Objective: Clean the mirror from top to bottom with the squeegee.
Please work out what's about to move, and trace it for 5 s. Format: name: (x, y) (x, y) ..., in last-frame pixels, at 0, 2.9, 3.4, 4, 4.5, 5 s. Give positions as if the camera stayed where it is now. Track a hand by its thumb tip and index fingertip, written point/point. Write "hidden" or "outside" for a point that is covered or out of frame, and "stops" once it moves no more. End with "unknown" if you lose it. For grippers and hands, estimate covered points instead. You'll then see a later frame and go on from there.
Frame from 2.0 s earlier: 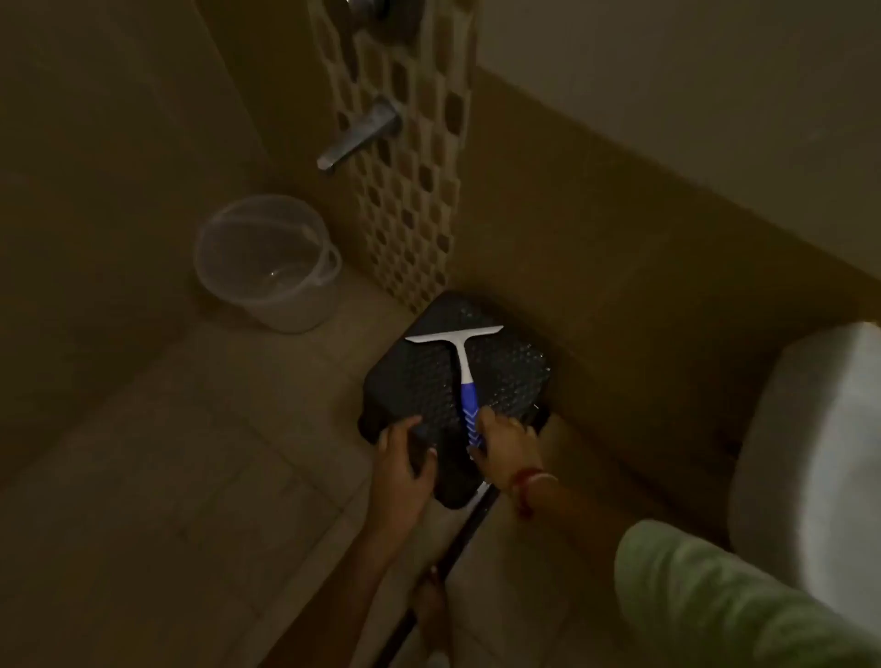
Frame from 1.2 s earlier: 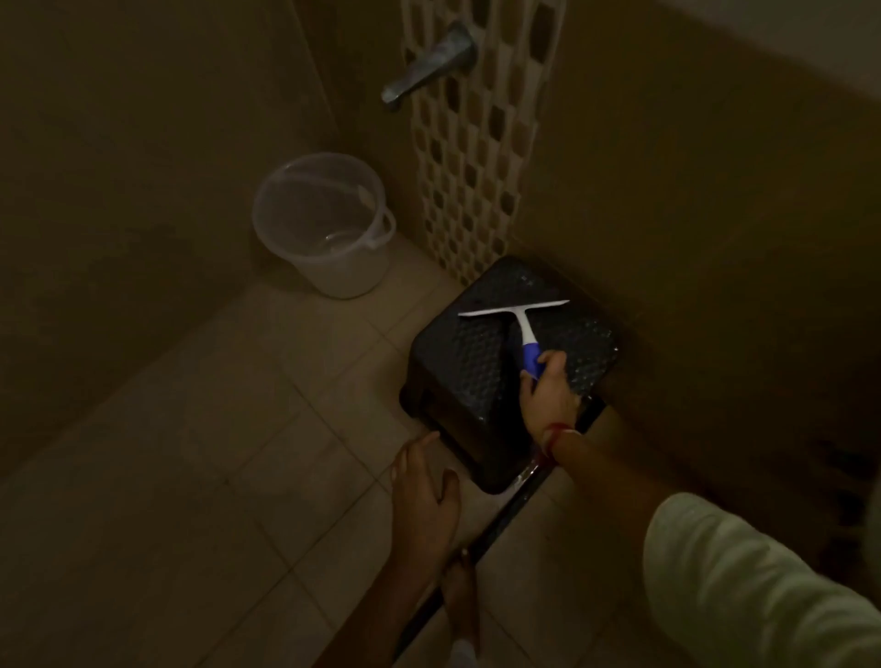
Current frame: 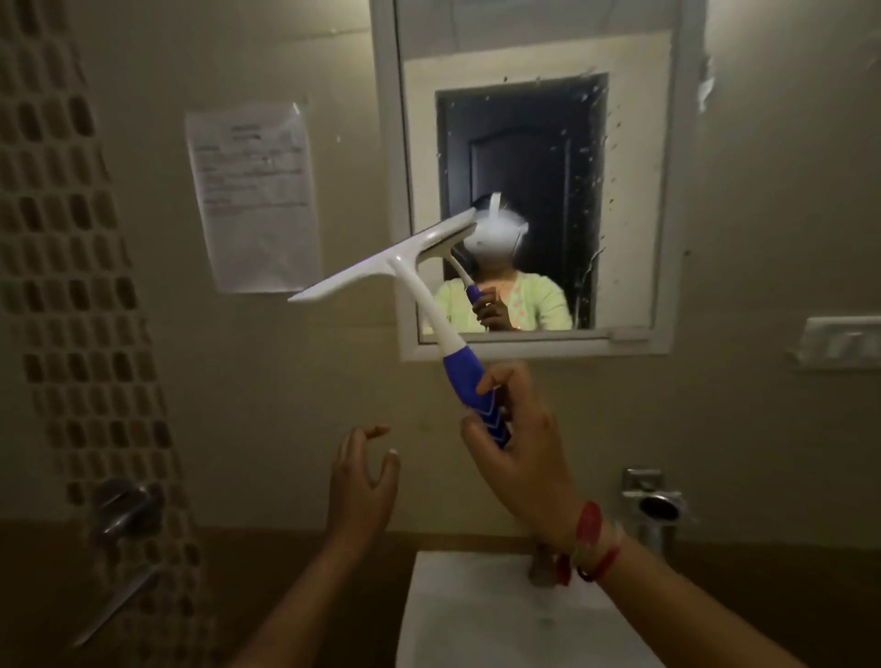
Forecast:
blue and white squeegee: (443, 331) (487, 111) (493, 136) (492, 179) (490, 213) (484, 238)
right hand: (464, 413)/(475, 393) (475, 173)/(454, 204) (479, 199)/(468, 218) (478, 242)/(463, 260) (478, 275)/(463, 286) (474, 301)/(460, 311)

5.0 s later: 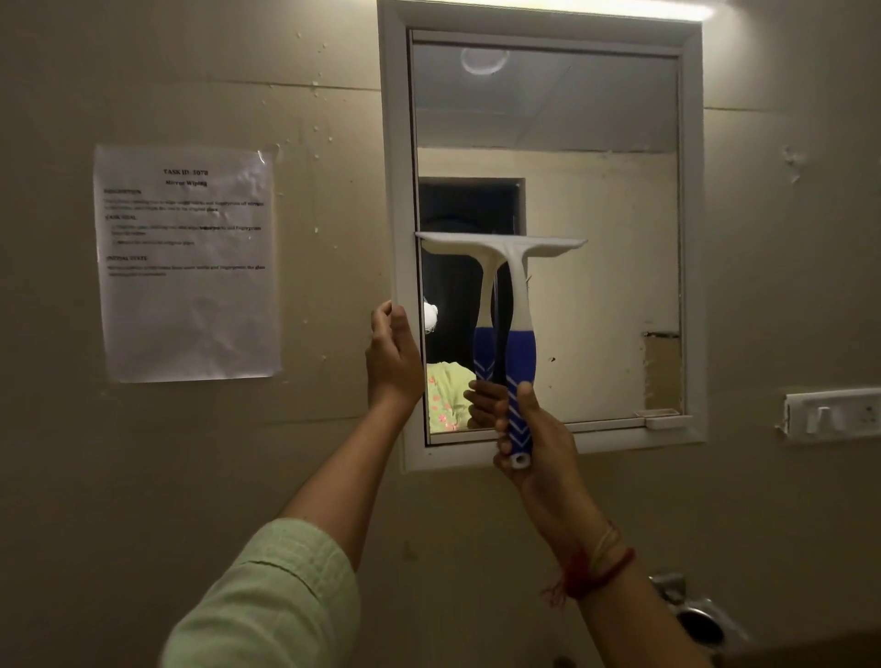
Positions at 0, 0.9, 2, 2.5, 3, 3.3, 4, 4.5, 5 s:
blue and white squeegee: (520, 314) (522, 331) (523, 419) (524, 441) (525, 471) (528, 422) (525, 501) stops
right hand: (522, 393)/(490, 403) (527, 412)/(488, 414) (526, 507)/(506, 524) (526, 530)/(508, 550) (525, 560)/(508, 578) (535, 513)/(516, 529) (529, 589)/(510, 605) stops

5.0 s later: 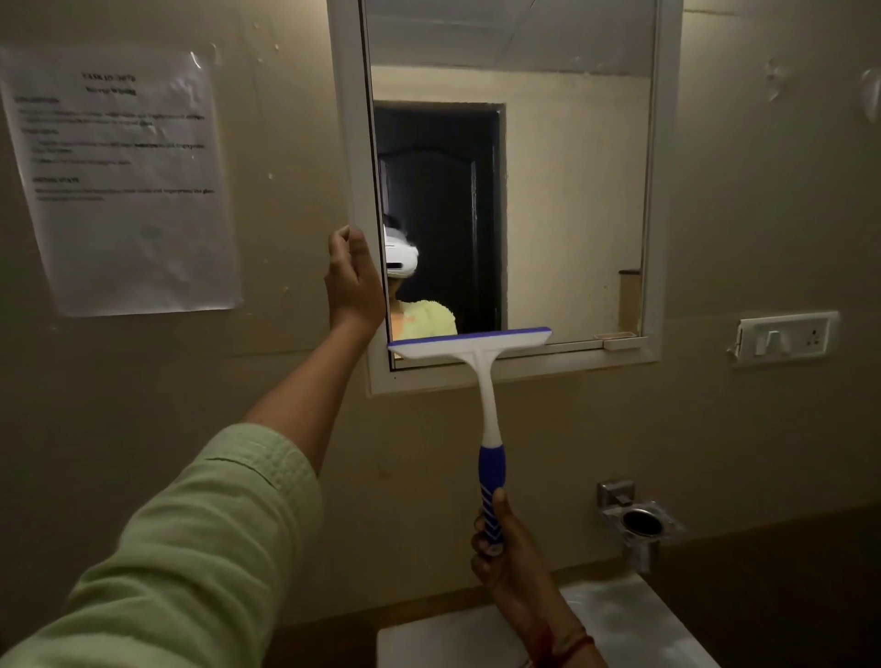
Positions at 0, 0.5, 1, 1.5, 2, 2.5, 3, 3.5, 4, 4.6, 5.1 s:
blue and white squeegee: (490, 416) (493, 426) (546, 127) outside (562, 69) (560, 110) (558, 145) (555, 193) (561, 221) (562, 247) (567, 300)
right hand: (492, 491)/(474, 511) (500, 502)/(472, 514) (559, 221)/(518, 240) (575, 85)/(547, 126) (564, 151)/(539, 200) unknown

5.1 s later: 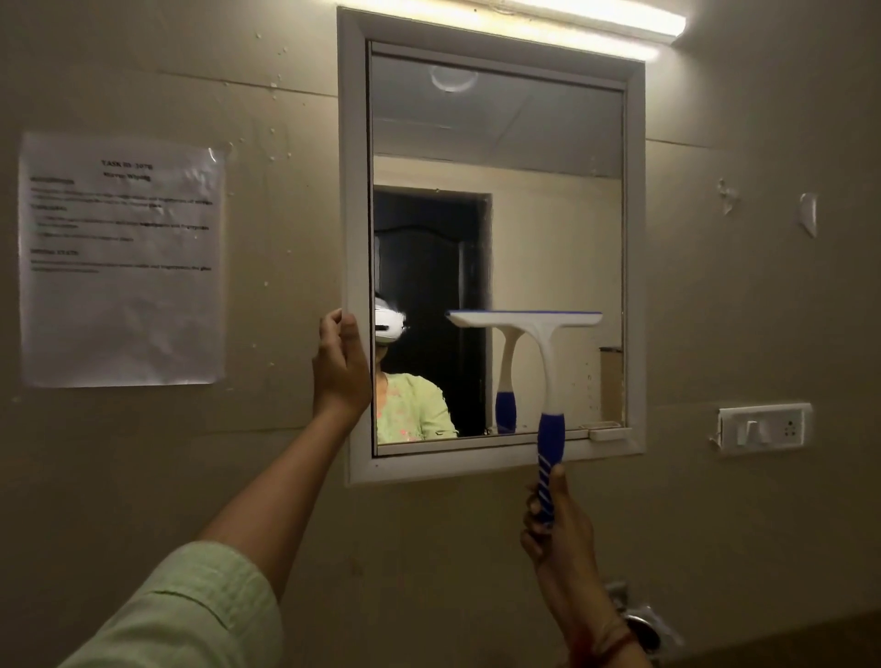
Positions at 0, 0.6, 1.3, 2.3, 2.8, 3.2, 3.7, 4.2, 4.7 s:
blue and white squeegee: (552, 391) (543, 407) (541, 440) (535, 493) (539, 512) (542, 502) (576, 362) (585, 172) (597, 142)
right hand: (553, 470)/(524, 489) (545, 487)/(515, 507) (546, 523)/(517, 542) (541, 580)/(510, 604) (545, 600)/(513, 625) (550, 593)/(519, 621) (584, 450)/(555, 471) (603, 234)/(575, 261) (614, 206)/(579, 234)

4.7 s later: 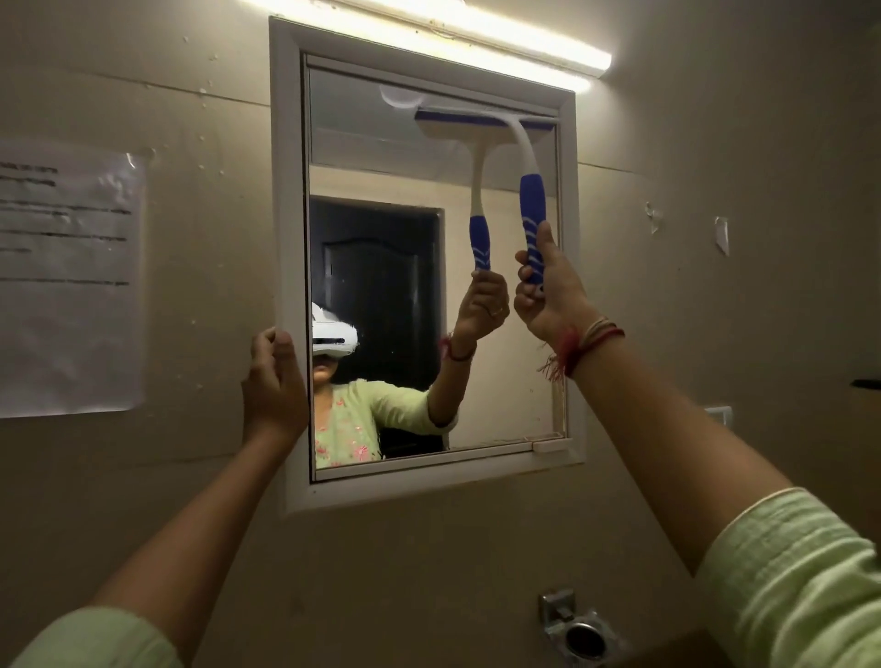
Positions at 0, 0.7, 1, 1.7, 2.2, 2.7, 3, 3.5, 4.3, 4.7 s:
blue and white squeegee: (530, 165) (534, 242) (533, 227) (531, 308) (526, 351) (530, 374) (532, 379) (530, 412) (529, 469) (529, 469)
right hand: (547, 226)/(516, 252) (549, 302)/(523, 331) (547, 290)/(519, 317) (547, 369)/(513, 394) (538, 418)/(504, 443) (539, 447)/(514, 471) (542, 453)/(517, 479) (538, 492)/(511, 516) (540, 554)/(515, 578) (541, 553)/(514, 579)

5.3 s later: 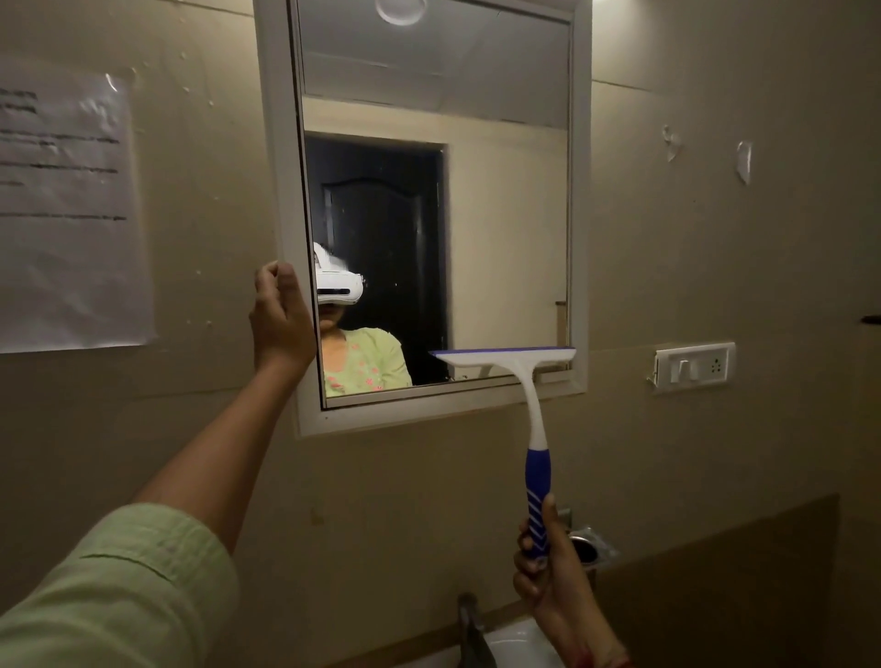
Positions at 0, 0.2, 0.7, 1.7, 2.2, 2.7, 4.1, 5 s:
blue and white squeegee: (535, 427) (536, 441) (540, 428) (539, 422) (545, 427) (534, 286) (402, 32) (408, 106)
right hand: (545, 500)/(520, 528) (546, 515)/(521, 542) (551, 503)/(525, 533) (555, 499)/(532, 529) (563, 506)/(537, 548) (539, 391)/(497, 416) (405, 116)/(372, 135) (418, 187)/(389, 219)

